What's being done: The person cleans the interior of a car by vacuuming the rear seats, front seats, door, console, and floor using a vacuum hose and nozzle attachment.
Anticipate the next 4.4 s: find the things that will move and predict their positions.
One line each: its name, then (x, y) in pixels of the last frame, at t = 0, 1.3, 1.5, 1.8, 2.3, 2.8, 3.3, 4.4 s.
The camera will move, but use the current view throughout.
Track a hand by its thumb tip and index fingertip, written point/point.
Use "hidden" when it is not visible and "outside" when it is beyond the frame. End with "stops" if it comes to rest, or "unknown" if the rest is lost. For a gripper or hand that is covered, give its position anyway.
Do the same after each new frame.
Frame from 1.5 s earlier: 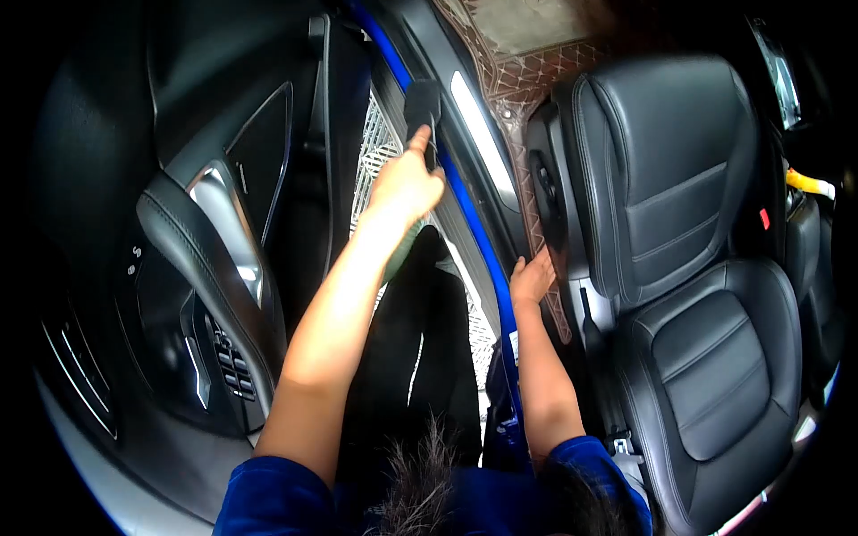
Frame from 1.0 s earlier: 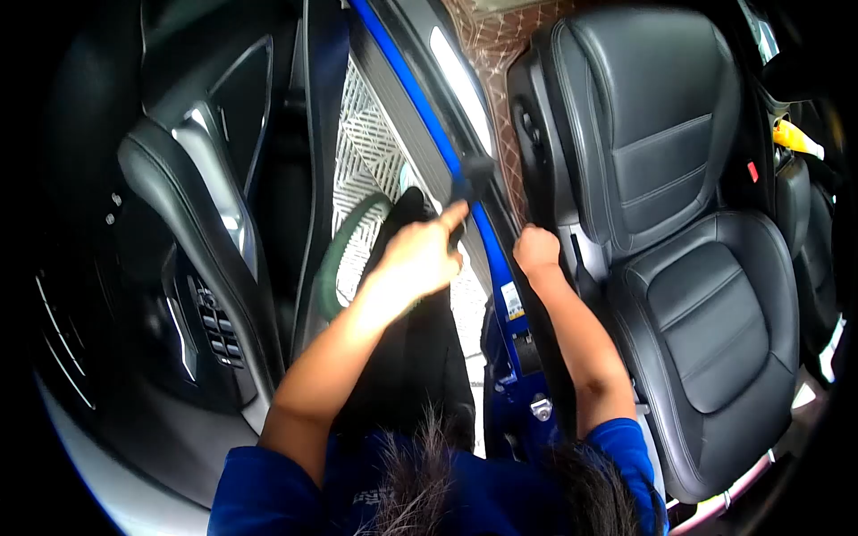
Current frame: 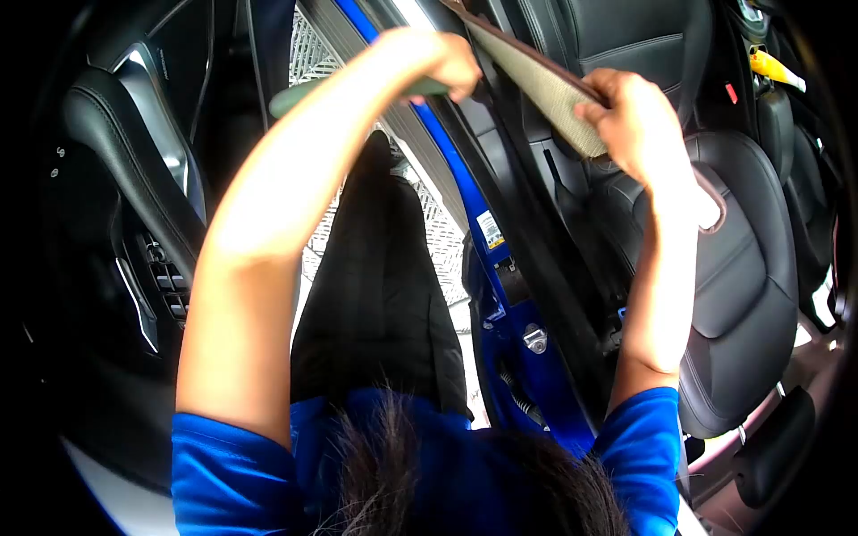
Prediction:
green vacuum hose with black nozzle: (426, 87) (456, 91) (463, 115) (504, 150) (644, 126) (694, 136) (662, 167) outside
brown quilted floor mat: (523, 64) outside outside outside outside hidden hidden hidden
left hand: (452, 97)/(471, 75) (450, 145)/(440, 91) (460, 168)/(457, 112) (482, 245)/(485, 136) (699, 170)/(671, 106) (710, 169)/(689, 158) (662, 194)/(658, 144) (633, 13)/outside
right hand: (580, 102)/(583, 89) (488, 157)/(507, 135) (494, 165)/(505, 154) (500, 166)/(499, 165) (499, 155)/(506, 160) (644, 114)/(633, 85) (647, 148)/(642, 129) (649, 145)/(659, 121)

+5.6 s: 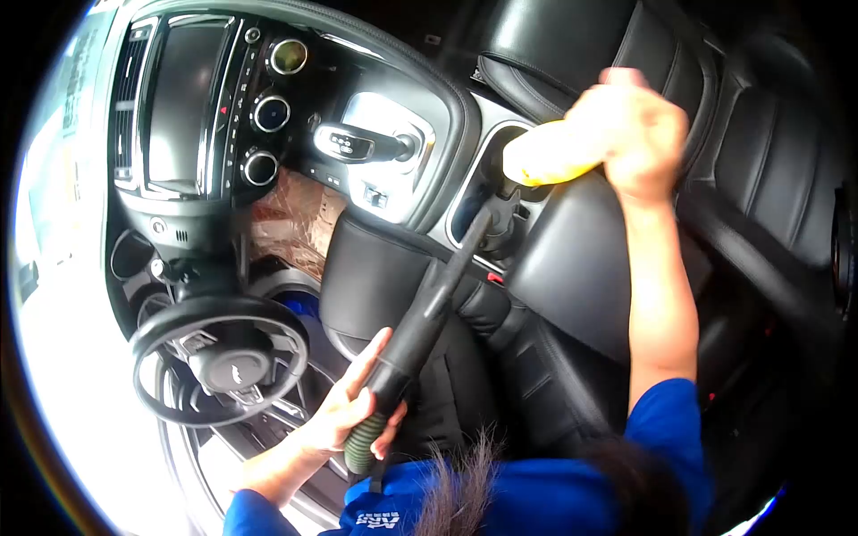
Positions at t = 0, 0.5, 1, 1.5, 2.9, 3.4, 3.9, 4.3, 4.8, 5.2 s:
green vacuum hose with black nozzle: (409, 348) (516, 238) (489, 258) (448, 314) (724, 80) (720, 44) (704, 52) (684, 25) (678, 105) (573, 57)
yellow bottle with white cap: (556, 151) (605, 107) (565, 132) (502, 148) (524, 181) stops
left hand: (361, 392)/(380, 328) (516, 240)/(491, 207) (491, 270)/(470, 236) (435, 362)/(424, 298) (728, 93)/(723, 96) (717, 59)/(714, 38) (696, 62)/(707, 49) (670, 52)/(673, 49) (657, 103)/(677, 88) (544, 53)/(564, 47)
right hand: (608, 92)/(594, 134) (759, 119)/(726, 145) (718, 111)/(688, 158) (492, 194)/(510, 193) (789, 99)/(794, 86) (782, 104)/(784, 93) (748, 66)/(747, 55) (750, 66)/(747, 53) (726, 50)/(732, 40) (755, 80)/(756, 67)

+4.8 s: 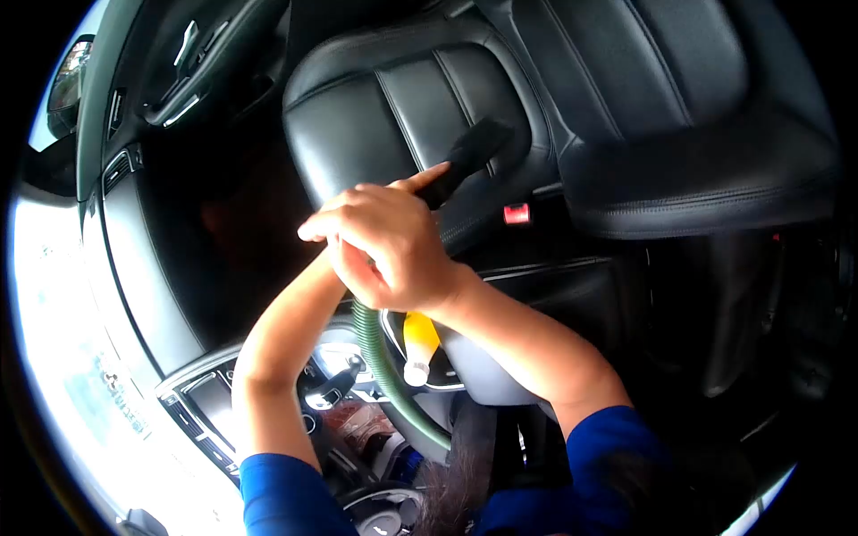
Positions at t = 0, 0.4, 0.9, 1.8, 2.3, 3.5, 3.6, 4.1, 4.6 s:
green vacuum hose with black nozzle: (445, 181) (349, 268) (346, 291) (580, 183) (305, 162) (203, 42) (221, 27) (206, 177) (255, 202)
left hand: (425, 215)/(431, 166) (329, 304)/(341, 265) (349, 316)/(340, 257) (531, 245)/(583, 118) (325, 182)/(288, 168) (214, 60)/(199, 34) (229, 53)/(219, 26) (188, 191)/(217, 180) (231, 192)/(228, 207)
right hand: (337, 227)/(322, 222) (392, 167)/(371, 165) (602, 86)/(614, 60) (537, 130)/(514, 108) (479, 125)/(475, 111) (382, 88)/(395, 63) (381, 87)/(393, 61) (393, 80)/(404, 55) (398, 81)/(410, 57)

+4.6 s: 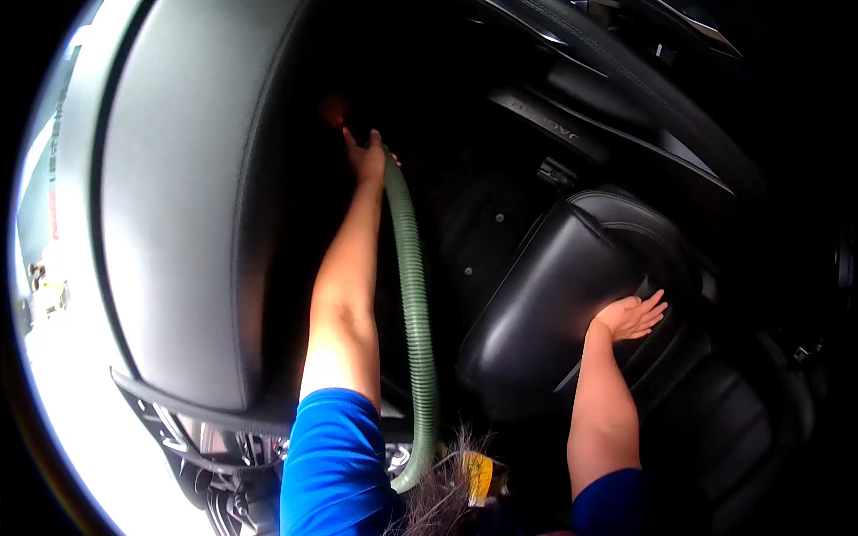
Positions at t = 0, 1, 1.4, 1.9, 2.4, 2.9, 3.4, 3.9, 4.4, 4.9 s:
green vacuum hose with black nozzle: (391, 167) (359, 180) (383, 166) (465, 194) (442, 186) (439, 190) (387, 216) (360, 244) (385, 218) (430, 204)
left hand: (378, 127)/(349, 126) (343, 145)/(337, 145) (367, 148)/(367, 148) (462, 178)/(448, 169) (447, 181)/(431, 163) (440, 176)/(420, 165) (380, 186)/(379, 185) (349, 210)/(356, 214) (380, 196)/(376, 192) (424, 200)/(414, 188)

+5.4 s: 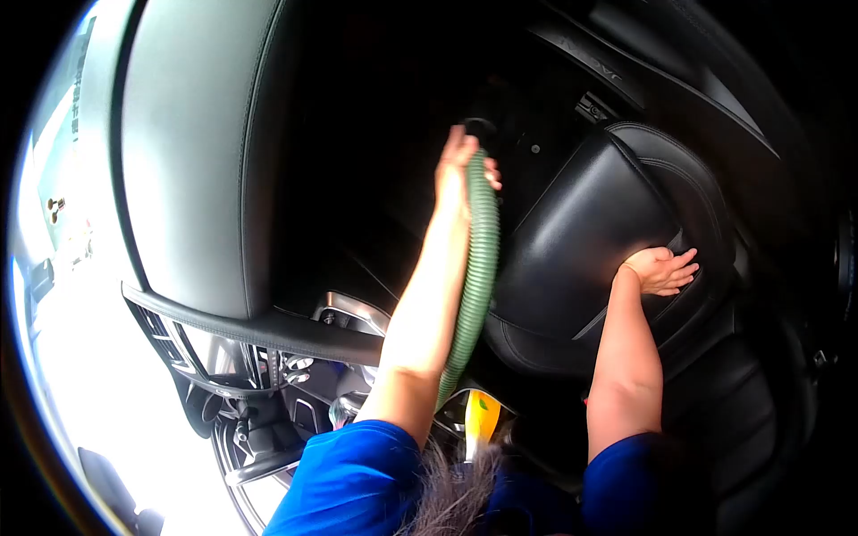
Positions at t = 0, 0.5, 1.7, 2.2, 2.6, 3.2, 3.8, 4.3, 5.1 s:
green vacuum hose with black nozzle: (476, 141) (456, 155) (420, 248) (396, 228) (443, 224) (508, 192) (653, 96) (521, 161) (470, 258)
left hand: (469, 136)/(457, 126) (453, 150)/(440, 147) (421, 222)/(407, 212) (389, 185)/(379, 184) (449, 209)/(429, 209) (507, 178)/(498, 152) (675, 100)/(653, 100) (532, 168)/(514, 134) (469, 273)/(471, 231)

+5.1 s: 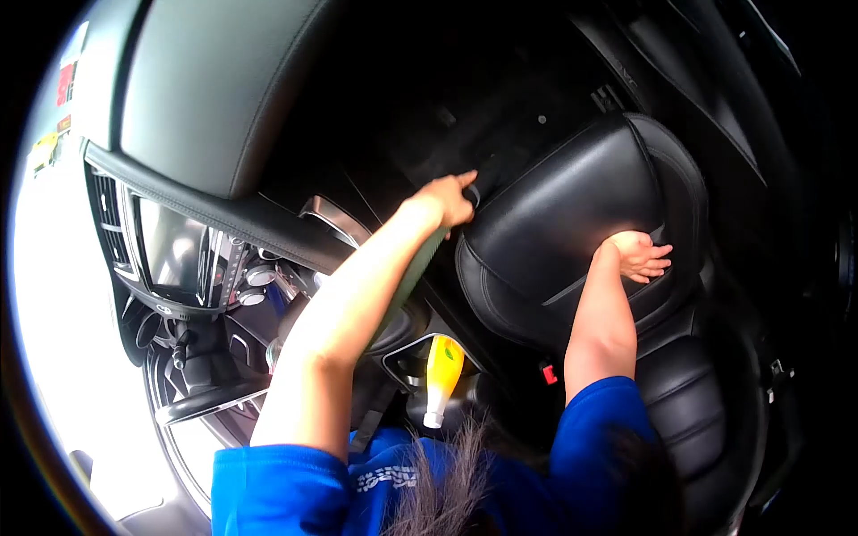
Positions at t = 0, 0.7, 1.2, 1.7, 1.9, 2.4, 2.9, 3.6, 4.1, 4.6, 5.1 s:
green vacuum hose with black nozzle: (469, 197) (447, 198) (400, 258) (416, 212) (410, 215) (404, 231) (542, 201) (543, 210) (497, 332) (427, 479) (332, 415)
left hand: (467, 211)/(474, 172) (451, 204)/(449, 174) (430, 218)/(417, 213) (440, 204)/(423, 197) (430, 180)/(418, 175) (430, 196)/(421, 186) (552, 236)/(515, 188) (556, 229)/(528, 176) (486, 352)/(512, 308) (394, 481)/(419, 462) (328, 428)/(320, 407)

